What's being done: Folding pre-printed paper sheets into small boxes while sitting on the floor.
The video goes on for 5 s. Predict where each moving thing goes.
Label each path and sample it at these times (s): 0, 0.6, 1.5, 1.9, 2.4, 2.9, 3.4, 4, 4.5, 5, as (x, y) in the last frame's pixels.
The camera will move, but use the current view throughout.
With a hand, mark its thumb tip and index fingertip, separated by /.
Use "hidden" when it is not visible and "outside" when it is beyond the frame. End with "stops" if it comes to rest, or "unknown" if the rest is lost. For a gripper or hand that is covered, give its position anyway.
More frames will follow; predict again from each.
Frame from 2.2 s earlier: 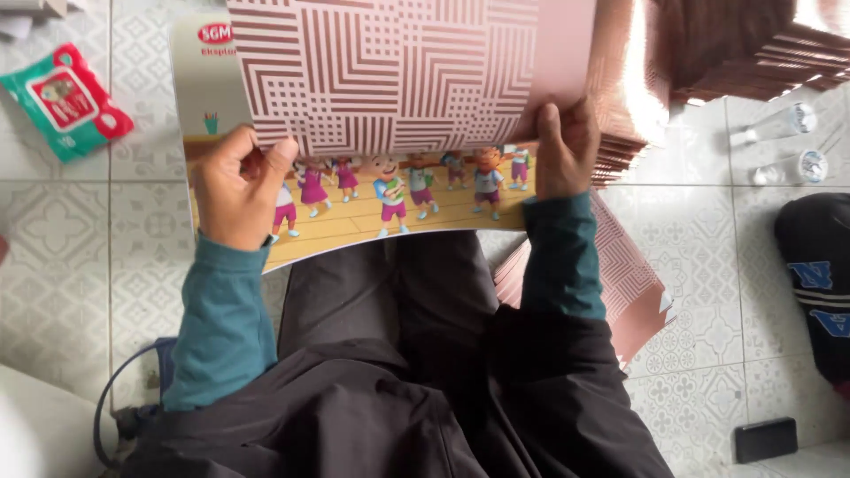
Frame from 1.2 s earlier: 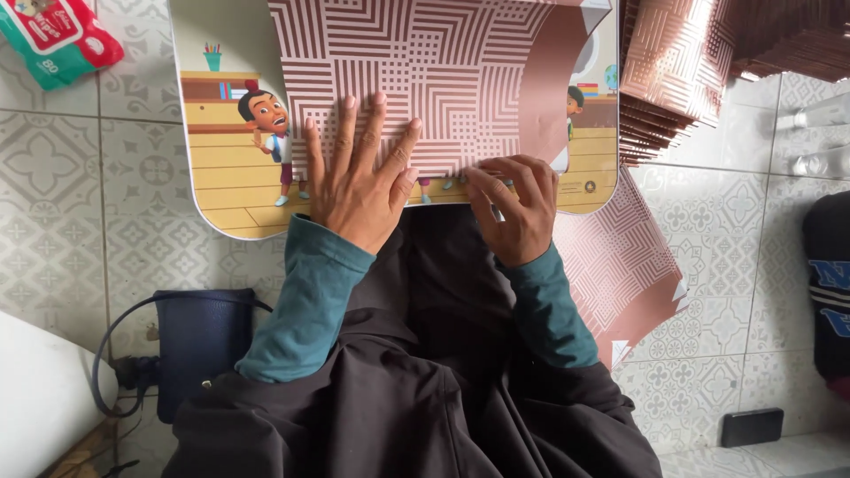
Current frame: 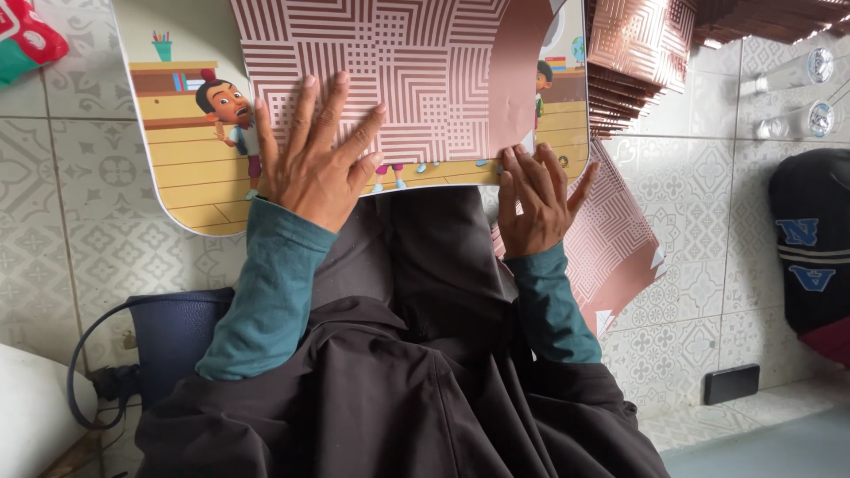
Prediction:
rose-gold patterned paper sheet: (396, 69) (401, 67) (402, 60) (396, 98) (390, 111) (387, 103) (394, 103) (393, 117) (380, 121) (392, 117)
left hand: (374, 155)/(382, 106) (275, 162)/(263, 110) (348, 150)/(354, 117) (419, 143)/(423, 96) (425, 163)/(409, 114) (422, 161)/(406, 107) (410, 168)/(402, 122) (418, 169)/(405, 116) (419, 178)/(405, 129) (323, 201)/(192, 173)
right hand: (506, 169)/(504, 151) (499, 169)/(501, 153) (414, 173)/(408, 156) (411, 224)/(406, 207) (397, 93)/(393, 43) (354, 11)/outside (271, 3)/outside (510, 8)/outside (396, 1)/outside (526, 19)/(522, 20)

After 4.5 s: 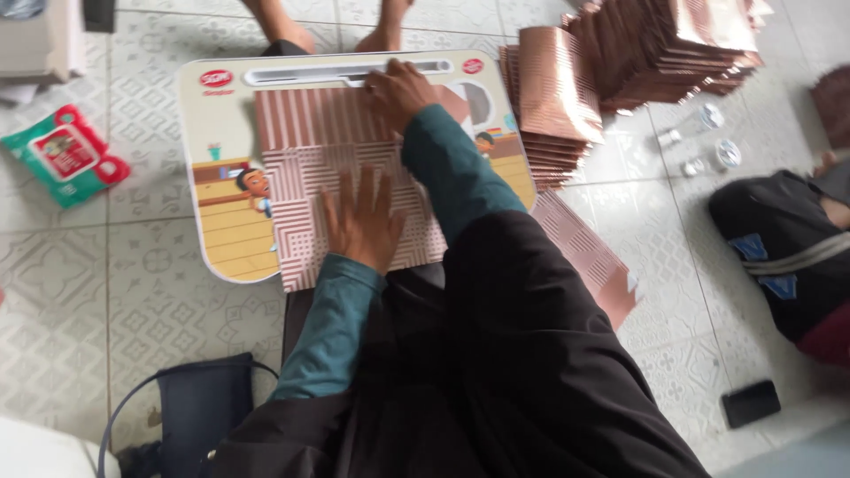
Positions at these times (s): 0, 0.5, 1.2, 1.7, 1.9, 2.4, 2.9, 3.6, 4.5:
rose-gold patterned paper sheet: (365, 179) (374, 150) (421, 150) (396, 156) (391, 147) stops
left hand: (404, 213)/(386, 178) (332, 225)/(239, 208) (373, 205)/(309, 174) (361, 201)/(340, 179) (356, 173)/(329, 152) (350, 165)/(317, 150) (349, 166)/(324, 132) (344, 167)/(325, 141) (352, 186)/(329, 137)
right hand: (364, 98)/(368, 94) (446, 74)/(446, 77) (518, 119)/(521, 110) (495, 131)/(492, 126) (464, 147)/(471, 135) (433, 123)/(441, 99) (432, 120)/(431, 77) (323, 106)/(295, 81) (321, 114)/(300, 79)

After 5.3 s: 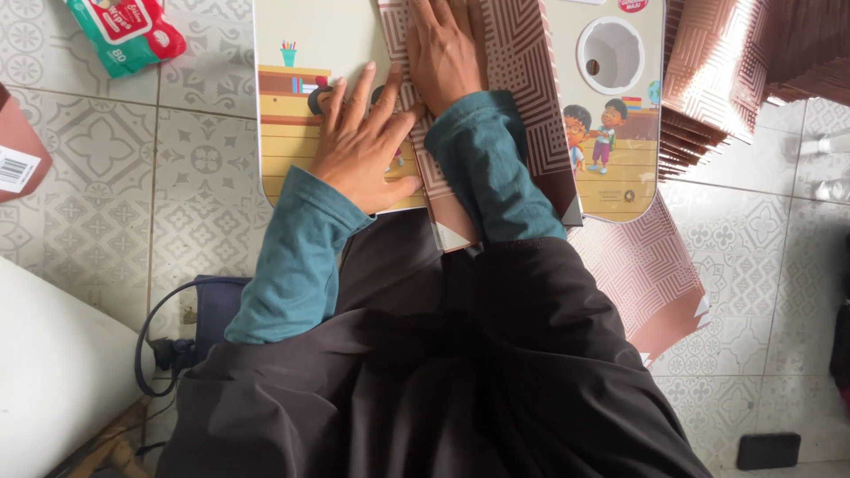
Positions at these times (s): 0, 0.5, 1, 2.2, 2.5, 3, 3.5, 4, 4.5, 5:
rose-gold patterned paper sheet: (481, 106) (480, 102) (487, 105) (485, 112) (490, 102) (478, 92) (466, 96) (478, 104) (478, 100) (489, 97)
left hand: (411, 179)/(408, 119) (426, 158)/(407, 116) (426, 172)/(422, 94) (475, 81)/(485, 36) (498, 79)/(495, 29) (508, 84)/(496, 30) (496, 84)/(498, 33) (480, 84)/(489, 21) (486, 78)/(493, 16) (493, 73)/(514, 31)

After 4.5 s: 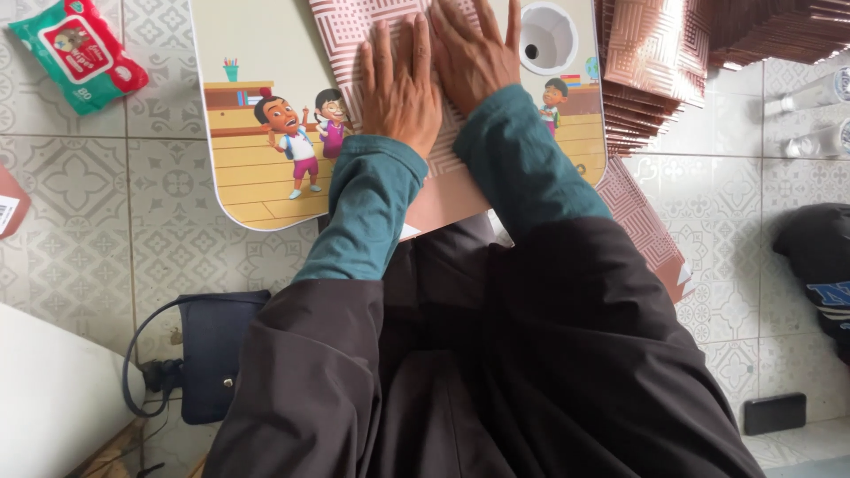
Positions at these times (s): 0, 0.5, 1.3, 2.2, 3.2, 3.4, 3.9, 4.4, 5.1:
rose-gold patterned paper sheet: (422, 100) (430, 95) (435, 162) (471, 425) (402, 363) (407, 342) (373, 323) (393, 329) (413, 365)
left hand: (428, 78)/(419, 19) (434, 73)/(446, 31) (432, 189)/(448, 158) outside/(428, 425) (398, 392)/(412, 422) (440, 464)/(410, 422) (409, 415)/(413, 418) (422, 442)/(416, 448) (430, 427)/(425, 443)
right hand: (431, 42)/(430, 3) (479, 163)/(476, 133) (578, 231)/(548, 217) outside/(471, 447) (516, 392)/(466, 367) (500, 375)/(485, 383) (440, 387)/(435, 346) (460, 403)/(439, 383) (464, 414)/(464, 419)

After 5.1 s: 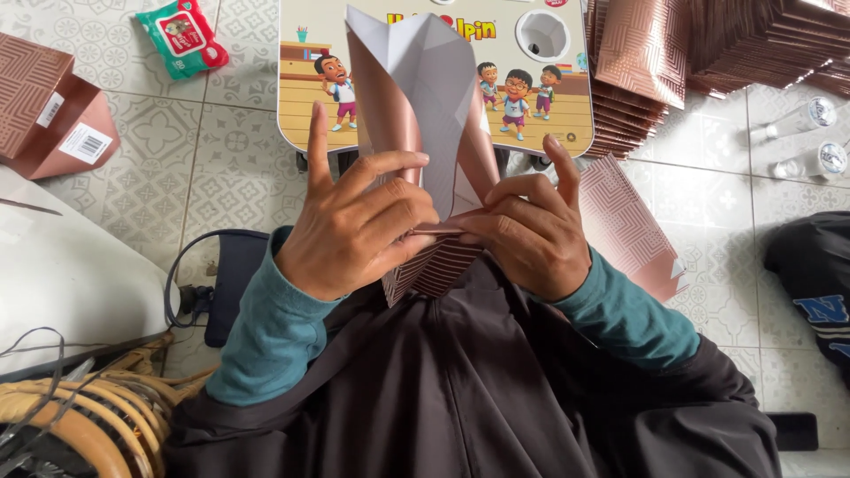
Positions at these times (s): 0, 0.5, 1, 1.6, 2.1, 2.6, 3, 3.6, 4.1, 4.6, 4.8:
rose-gold patterned paper sheet: (425, 159) (418, 161) (413, 161) (416, 164) (431, 169) (417, 134) (475, 196) (495, 172) stops
left hand: (435, 222)/(430, 221) (416, 208)/(409, 219) (412, 213)/(401, 221) (420, 211)/(412, 221) (434, 206)/(427, 223) (396, 190)/(383, 199) (422, 213)/(419, 205) (478, 228)/(477, 210) (475, 223)/(482, 194) (473, 222)/(480, 216) (472, 223)/(481, 218)
right hand: (462, 222)/(461, 215) (472, 230)/(493, 198) (471, 219)/(486, 199) (488, 212)/(486, 204) (450, 214)/(451, 204) (528, 208)/(542, 201) (507, 236)/(508, 213) (524, 222)/(515, 180) (540, 217)/(544, 150) (539, 214)/(541, 195) (528, 220)/(531, 188)

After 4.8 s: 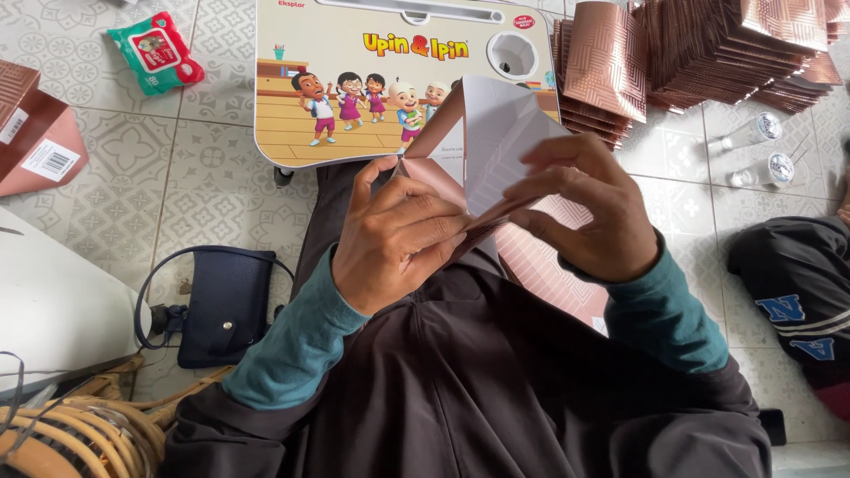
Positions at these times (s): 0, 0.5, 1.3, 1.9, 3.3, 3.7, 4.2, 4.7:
rose-gold patterned paper sheet: (478, 175) (476, 177) (461, 192) (480, 264) (470, 261) (464, 207) (468, 195) (471, 200)
left hand: (456, 231)/(465, 225) (459, 230)/(453, 228) (422, 211)/(403, 153) (433, 232)/(459, 214) (415, 215)/(435, 201) (503, 358)/(472, 261) (467, 265)/(463, 274) (462, 246)/(444, 252)
right hand: (510, 226)/(512, 196) (493, 228)/(495, 219) (499, 232)/(498, 227) (498, 222)/(503, 187) (498, 181)/(504, 197) (539, 147)/(540, 144) (536, 160)/(544, 110) (518, 279)/(470, 266)

